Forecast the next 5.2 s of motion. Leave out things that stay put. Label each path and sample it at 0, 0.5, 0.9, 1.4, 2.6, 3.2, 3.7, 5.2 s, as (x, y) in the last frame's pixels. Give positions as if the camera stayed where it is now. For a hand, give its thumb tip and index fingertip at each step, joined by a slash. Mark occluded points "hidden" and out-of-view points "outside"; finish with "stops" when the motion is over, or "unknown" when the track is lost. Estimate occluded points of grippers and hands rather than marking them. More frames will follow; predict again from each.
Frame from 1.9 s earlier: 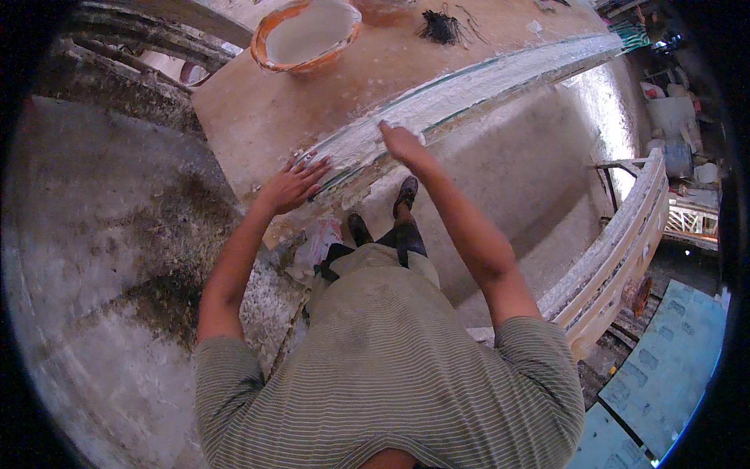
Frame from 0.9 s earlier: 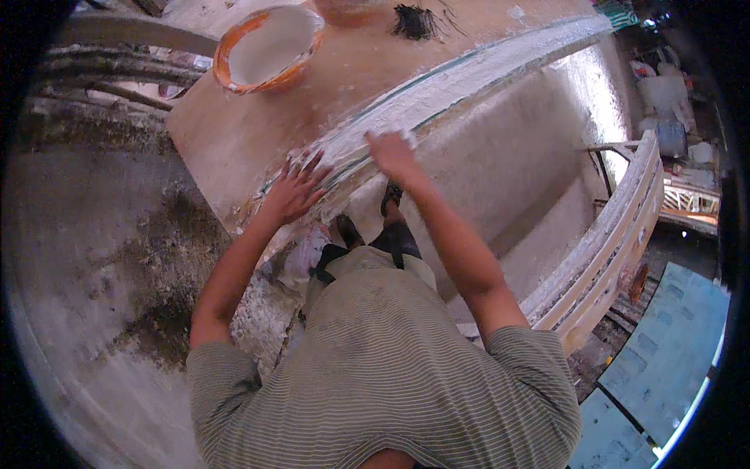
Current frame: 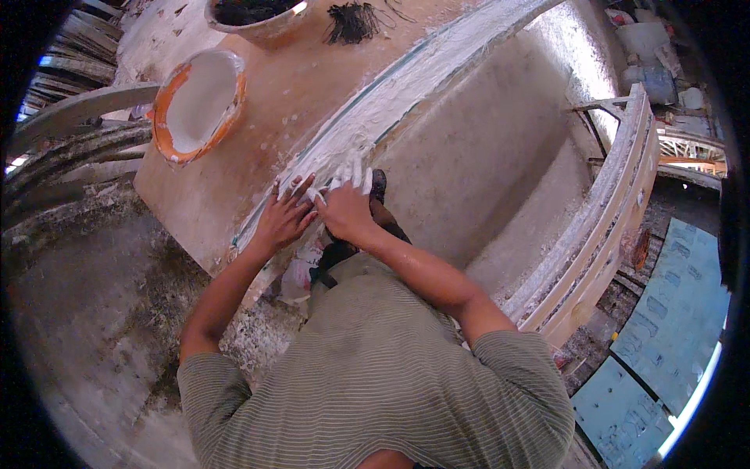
left hand: (316, 212)/(319, 190) (365, 150)/(369, 124) (402, 132)/(405, 107) (355, 185)/(349, 152) (332, 184)/(331, 149) (444, 79)/(435, 53) (471, 83)/(468, 59) (387, 92)/(365, 82)
right hand: (318, 192)/(336, 191) (395, 95)/(408, 109) (414, 102)/(422, 101) (368, 124)/(389, 121) (367, 87)/(387, 93) (442, 53)/(447, 53) (481, 21)/(489, 32) (381, 63)/(373, 58)

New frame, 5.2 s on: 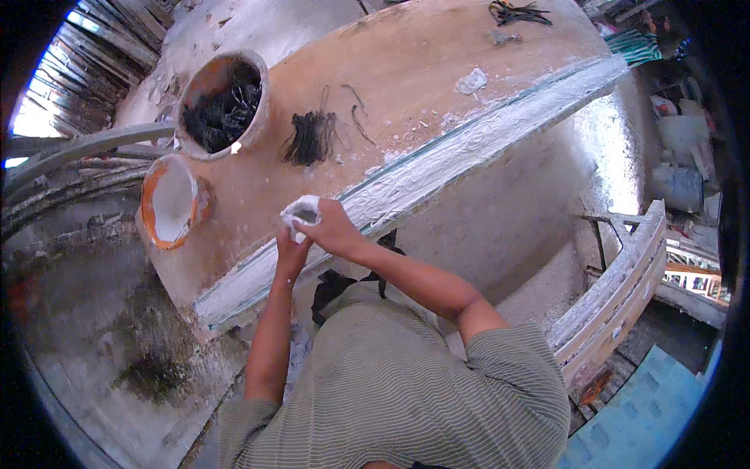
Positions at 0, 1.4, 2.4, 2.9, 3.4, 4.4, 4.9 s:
left hand: (317, 230)/(304, 212) (245, 299)/(239, 282) (341, 252)/(354, 235) (339, 246)/(347, 224) (220, 330)/(223, 316) (214, 318)/(209, 301) (207, 312)/(202, 306)
right hand: (294, 222)/(293, 211) (277, 274)/(294, 250) (440, 162)/(445, 162) (384, 222)/(392, 204) (251, 306)/(237, 281) (233, 325)/(218, 300) (235, 329)/(218, 305)

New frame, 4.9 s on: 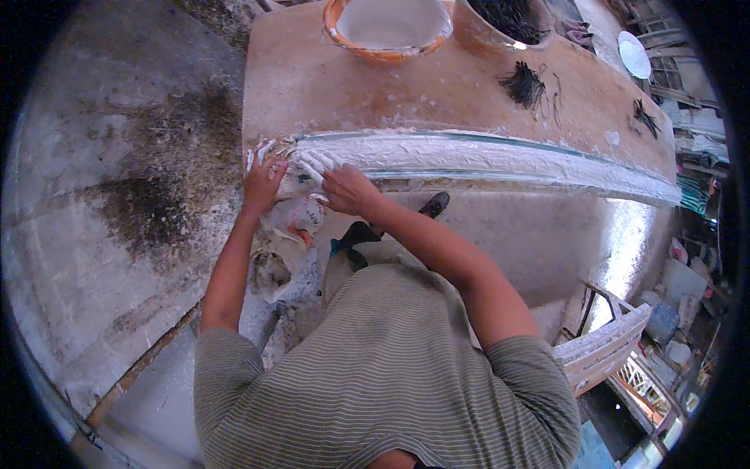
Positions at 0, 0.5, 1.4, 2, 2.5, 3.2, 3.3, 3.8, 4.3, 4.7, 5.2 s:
left hand: (285, 167)/(278, 157) (279, 165)/(267, 153) (334, 185)/(346, 174) (447, 181)/(464, 170) (560, 184)/(565, 174) (570, 187)/(576, 172) (568, 181)/(575, 163) (476, 153)/(481, 122) (434, 163)/(444, 136) (480, 170)/(490, 144) (557, 178)/(561, 156)
right hand: (320, 203)/(314, 164) (344, 178)/(353, 145) (419, 137)/(432, 155) (490, 171)/(499, 177) (593, 169)/(584, 172) (595, 180)/(599, 186) (599, 178)/(601, 184) (533, 166)/(537, 172) (476, 171)/(475, 168) (564, 171)/(562, 170) (581, 162)/(586, 162)

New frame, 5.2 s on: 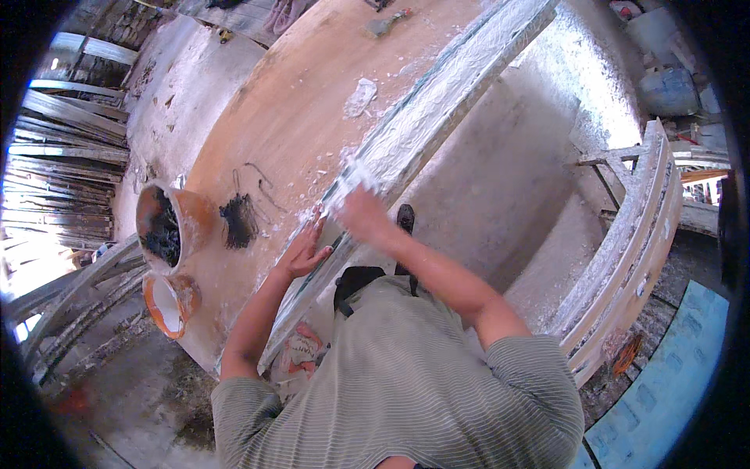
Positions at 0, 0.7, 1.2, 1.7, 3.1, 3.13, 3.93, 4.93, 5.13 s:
left hand: (330, 250)/(323, 214) (443, 140)/(436, 112) (323, 288)/(321, 260) (275, 333)/(277, 318) (371, 206)/(370, 182) (370, 203)/(368, 179) (376, 173)/(374, 151) (363, 193)/(355, 167) (383, 195)/(384, 179)
right hand: (338, 198)/(353, 176) (442, 97)/(458, 93) (333, 231)/(353, 199) (288, 323)/(296, 292) (394, 139)/(411, 149) (391, 146)/(411, 154) (435, 119)/(449, 120) (449, 67)/(460, 58) (459, 91)/(464, 81)

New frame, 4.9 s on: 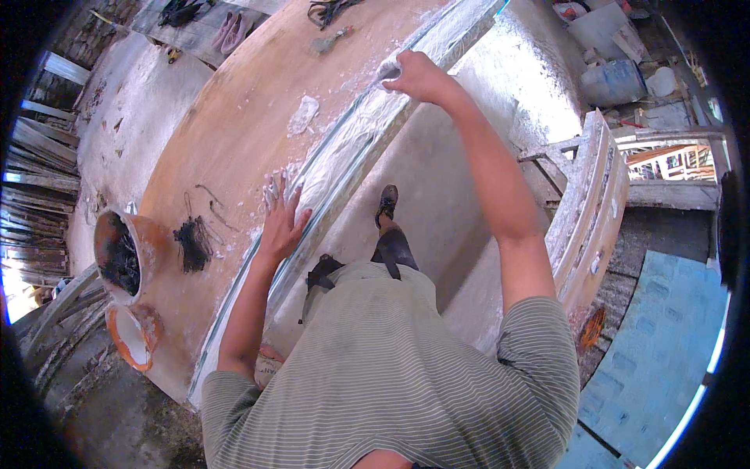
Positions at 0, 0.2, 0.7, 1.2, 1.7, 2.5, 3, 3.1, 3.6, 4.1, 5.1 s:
left hand: (309, 210)/(300, 186) (328, 210)/(328, 194) (374, 156)/(369, 144) (387, 141)/(377, 129) (411, 110)/(403, 90) unknown
right hand: (386, 84)/(397, 75) (397, 106)/(401, 96) (383, 124)/(396, 131) (399, 93)/(413, 92) (430, 43)/(442, 55) (351, 173)/(368, 162) (391, 71)/(403, 74) (414, 60)/(422, 60) (416, 75)/(427, 77) (333, 189)/(336, 152) (409, 66)/(417, 76)

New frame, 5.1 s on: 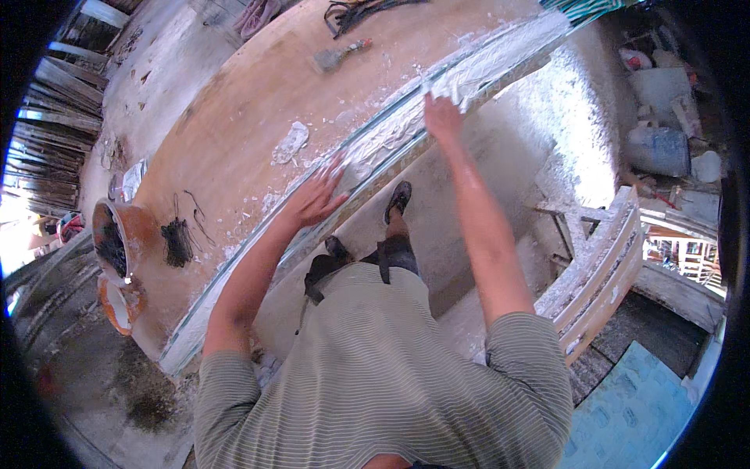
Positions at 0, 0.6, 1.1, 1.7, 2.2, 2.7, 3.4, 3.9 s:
left hand: (347, 195)/(343, 163) (345, 210)/(349, 176) (289, 259)/(292, 237) (320, 231)/(325, 210) (394, 170)/(391, 150) (442, 108)/(438, 90) (478, 88)/(473, 77) (508, 83)/(503, 71)
right hand: (425, 96)/(434, 107) (357, 188)/(370, 158) (353, 195)/(359, 163) (377, 165)/(391, 138) (414, 145)/(429, 128) (477, 74)/(475, 83) (501, 52)/(508, 67) (509, 58)/(516, 68)

